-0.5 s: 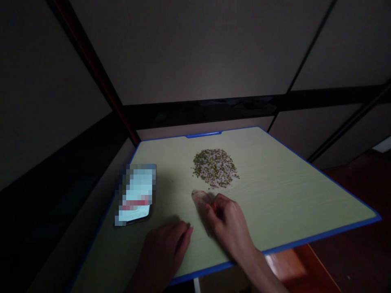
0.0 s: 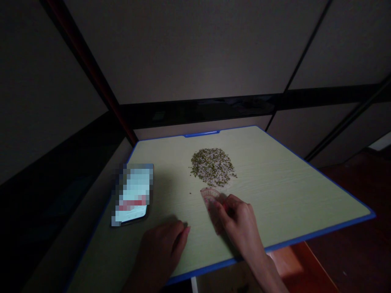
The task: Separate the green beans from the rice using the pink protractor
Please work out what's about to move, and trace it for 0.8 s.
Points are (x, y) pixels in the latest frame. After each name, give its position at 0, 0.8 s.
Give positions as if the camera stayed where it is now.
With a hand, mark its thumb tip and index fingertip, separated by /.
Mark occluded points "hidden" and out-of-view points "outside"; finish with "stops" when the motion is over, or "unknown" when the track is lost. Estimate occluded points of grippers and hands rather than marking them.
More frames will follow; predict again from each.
translucent pink protractor: (211, 199) (225, 196)
right hand: (218, 202)/(225, 217) (228, 200)/(237, 218)

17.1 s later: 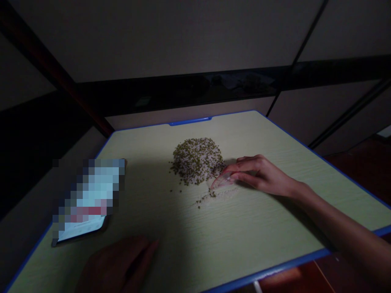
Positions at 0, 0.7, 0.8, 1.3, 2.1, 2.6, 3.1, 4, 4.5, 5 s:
translucent pink protractor: (222, 182) (229, 187) (228, 189) (228, 183) (223, 183) (225, 185) stops
right hand: (232, 178)/(219, 178) (238, 181)/(226, 184) (237, 182)/(226, 184) (238, 177)/(226, 179) (234, 178)/(222, 179) (236, 179)/(223, 181) (235, 183)/(223, 183) stops

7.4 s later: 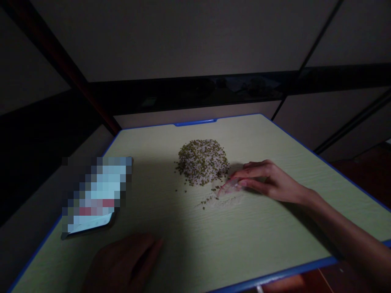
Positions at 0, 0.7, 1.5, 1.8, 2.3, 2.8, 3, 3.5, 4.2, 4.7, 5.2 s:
translucent pink protractor: (229, 189) (229, 189) (227, 192) (228, 187) (227, 187) (224, 184) (225, 187) (221, 183) (224, 192) (223, 192) (221, 187)
right hand: (240, 184)/(227, 185) (240, 184)/(226, 185) (238, 187)/(225, 188) (240, 182)/(226, 182) (239, 182)/(225, 181) (236, 181)/(223, 179) (237, 183)/(224, 181) (232, 182)/(219, 179) (234, 187)/(222, 190) (235, 186)/(222, 187) (232, 182)/(219, 183)

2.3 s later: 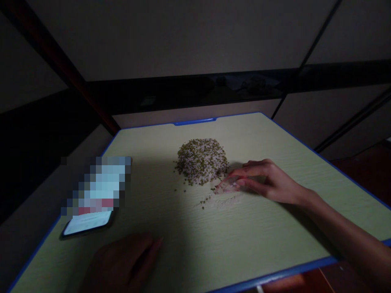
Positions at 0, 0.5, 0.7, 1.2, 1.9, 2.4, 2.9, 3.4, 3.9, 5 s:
translucent pink protractor: (226, 186) (223, 183) (225, 187) (220, 183) (224, 192) (223, 191) (220, 186) (212, 186) (220, 190) (220, 187)
right hand: (239, 182)/(224, 180) (236, 180)/(223, 179) (236, 183)/(223, 180) (232, 181)/(218, 179) (234, 186)/(222, 190) (234, 185)/(222, 186) (232, 182)/(219, 183) (222, 182)/(210, 183) (229, 185)/(218, 190) (231, 182)/(219, 183)

